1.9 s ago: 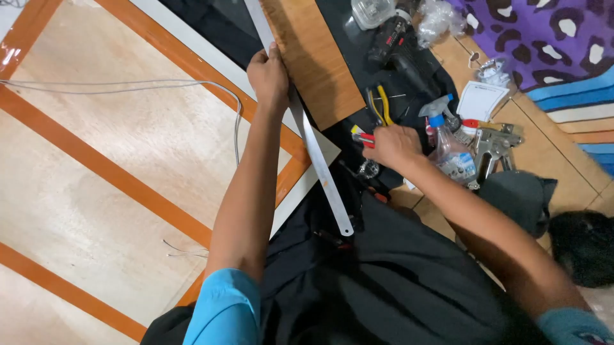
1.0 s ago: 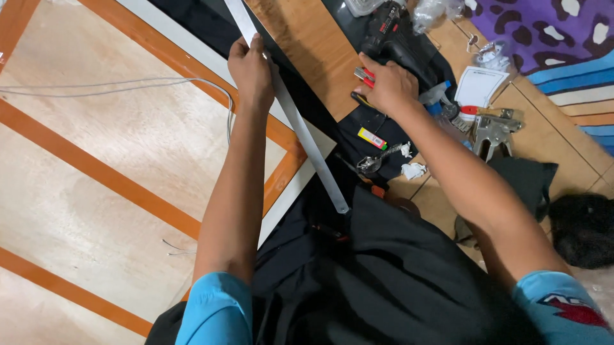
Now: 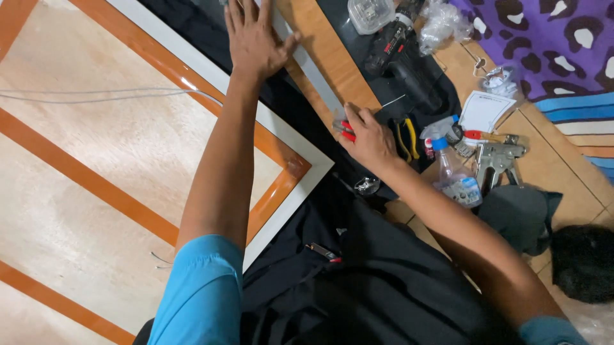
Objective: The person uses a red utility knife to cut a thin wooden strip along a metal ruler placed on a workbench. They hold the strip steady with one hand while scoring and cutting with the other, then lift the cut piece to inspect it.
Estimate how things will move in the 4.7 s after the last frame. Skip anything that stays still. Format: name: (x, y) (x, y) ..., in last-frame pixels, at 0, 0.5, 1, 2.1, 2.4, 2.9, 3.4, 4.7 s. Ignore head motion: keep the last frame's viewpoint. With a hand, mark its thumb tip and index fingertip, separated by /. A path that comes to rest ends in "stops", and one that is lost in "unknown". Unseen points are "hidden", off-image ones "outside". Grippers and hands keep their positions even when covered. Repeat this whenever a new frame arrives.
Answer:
red utility knife: (347, 131) (365, 150) stops
left hand: (302, 33)/outside (296, 49)/outside stops
right hand: (340, 136)/(347, 104) (357, 148)/(361, 127) stops

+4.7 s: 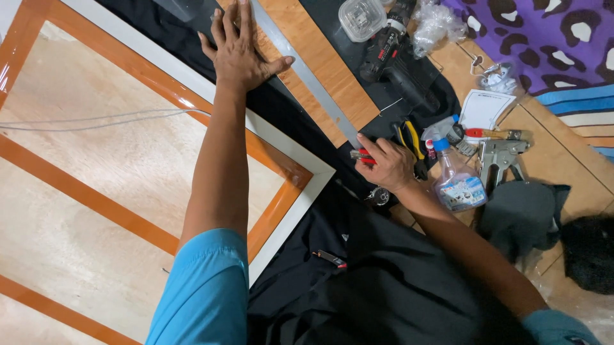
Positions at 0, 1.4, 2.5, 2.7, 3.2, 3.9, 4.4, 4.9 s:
long metal ruler: (304, 73) (299, 68) (304, 77) (303, 77) (301, 73) (292, 66) (297, 67) (298, 65)
red utility knife: (366, 156) (356, 138) (286, 4) outside outside outside (272, 16) (300, 50)
left hand: (293, 60)/(244, 1) (294, 62)/outside (290, 64)/outside (290, 64)/outside (289, 63)/outside (286, 59)/outside (286, 61)/outside (291, 64)/outside
right hand: (361, 156)/(360, 135) (343, 142)/(344, 118) (278, 9)/(299, 18) outside outside (258, 2)/outside (279, 27)/(275, 9) (311, 63)/(303, 41)

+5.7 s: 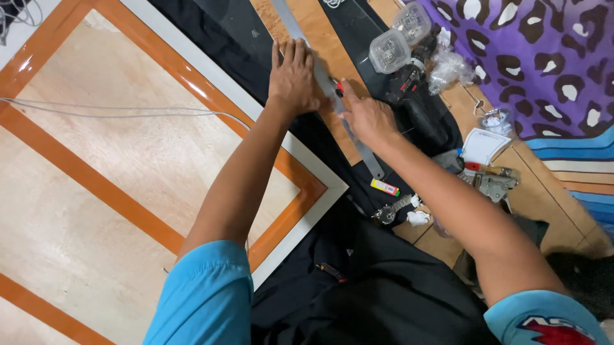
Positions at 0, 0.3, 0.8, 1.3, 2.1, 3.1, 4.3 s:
long metal ruler: (327, 88) (328, 88) (328, 90) (333, 97) (336, 107) (336, 103) (497, 80)
red utility knife: (341, 88) (340, 90) (345, 99) (362, 129) (363, 131) (397, 166) (520, 150)
thin wooden strip: (331, 72) (331, 72) (331, 72) (331, 72) (331, 72) (331, 72) (326, 131)
left hand: (331, 102)/(310, 50) (336, 105)/(312, 49) (334, 106)/(312, 47) (333, 105)/(312, 48) (353, 136)/(329, 81) (351, 137)/(319, 81) (325, 136)/(314, 131)
right hand: (340, 115)/(344, 80) (344, 118)/(344, 82) (348, 127)/(348, 91) (363, 154)/(366, 120) (364, 157)/(366, 123) (389, 175)/(398, 176) (497, 146)/(516, 130)

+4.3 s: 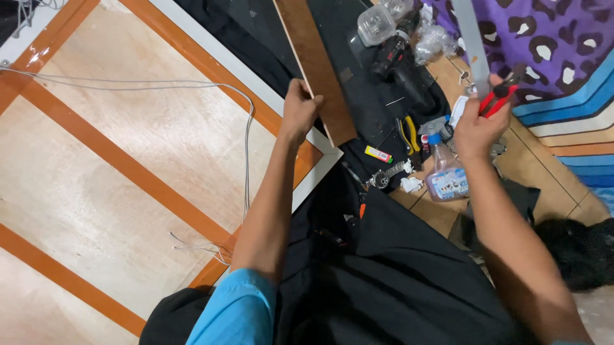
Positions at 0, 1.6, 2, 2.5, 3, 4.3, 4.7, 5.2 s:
long metal ruler: (471, 34) (348, 40) (355, 34) (348, 51) (328, 55) (319, 65) stops
red utility knife: (497, 98) (401, 107) (382, 88) (391, 121) (370, 118) (366, 129) (363, 133) (362, 134)
thin wooden strip: (314, 65) (307, 85) (312, 69) (321, 59) (314, 54) (324, 50) stops
right hand: (477, 97)/(492, 79) (380, 125)/(391, 120) (362, 105)/(374, 104) (369, 131)/(381, 135) (356, 126)/(367, 121) (358, 125)/(356, 111) (356, 132)/(354, 112) (356, 136)/(352, 112)

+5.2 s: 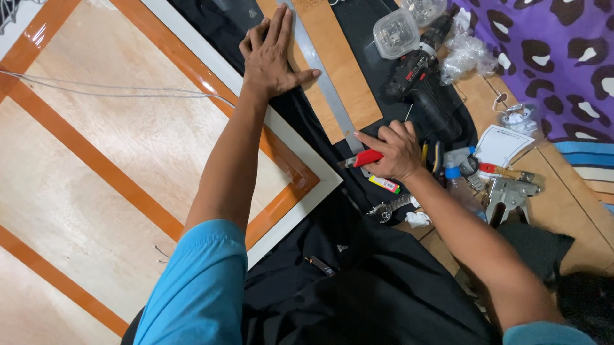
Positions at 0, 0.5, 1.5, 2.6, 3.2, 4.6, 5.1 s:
long metal ruler: (322, 80) (324, 80) (325, 81) (324, 80) (323, 77) (312, 62) (316, 72)
red utility knife: (365, 158) (364, 159) (365, 160) (365, 160) (365, 159) (304, 17) (304, 26)
left hand: (318, 73)/(290, 12) (321, 74)/(289, 12) (321, 73)/(290, 12) (321, 73)/(291, 11) (321, 72)/(291, 10) (326, 88)/(292, 13) (325, 85)/(299, 13)
right hand: (358, 159)/(356, 134) (357, 160)/(356, 134) (360, 161)/(356, 134) (358, 160)/(355, 132) (360, 159)/(356, 133) (315, 29)/(304, 5) (316, 43)/(305, 14)

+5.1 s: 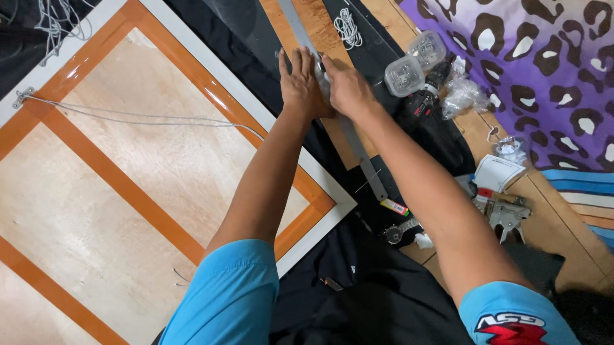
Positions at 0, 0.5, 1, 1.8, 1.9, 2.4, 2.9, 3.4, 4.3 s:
long metal ruler: (333, 105) (332, 100) (332, 101) (337, 104) (339, 107) (337, 106) (341, 110) (342, 112) (343, 117)
red utility knife: (323, 66) (337, 86) (341, 95) (341, 94) (344, 99) (358, 127) (358, 128) (361, 127) (367, 132)
left hand: (341, 117)/(319, 55) (342, 116)/(314, 55) (344, 115)/(314, 56) (344, 117)/(311, 54) (344, 116)/(312, 53) (344, 116)/(315, 53) (343, 114)/(325, 70) (352, 144)/(327, 85) (352, 144)/(327, 84)
right hand: (335, 81)/(324, 56) (346, 102)/(336, 78) (353, 111)/(342, 86) (354, 114)/(341, 88) (357, 118)/(344, 93) (369, 147)/(360, 119) (367, 144)/(360, 119) stops

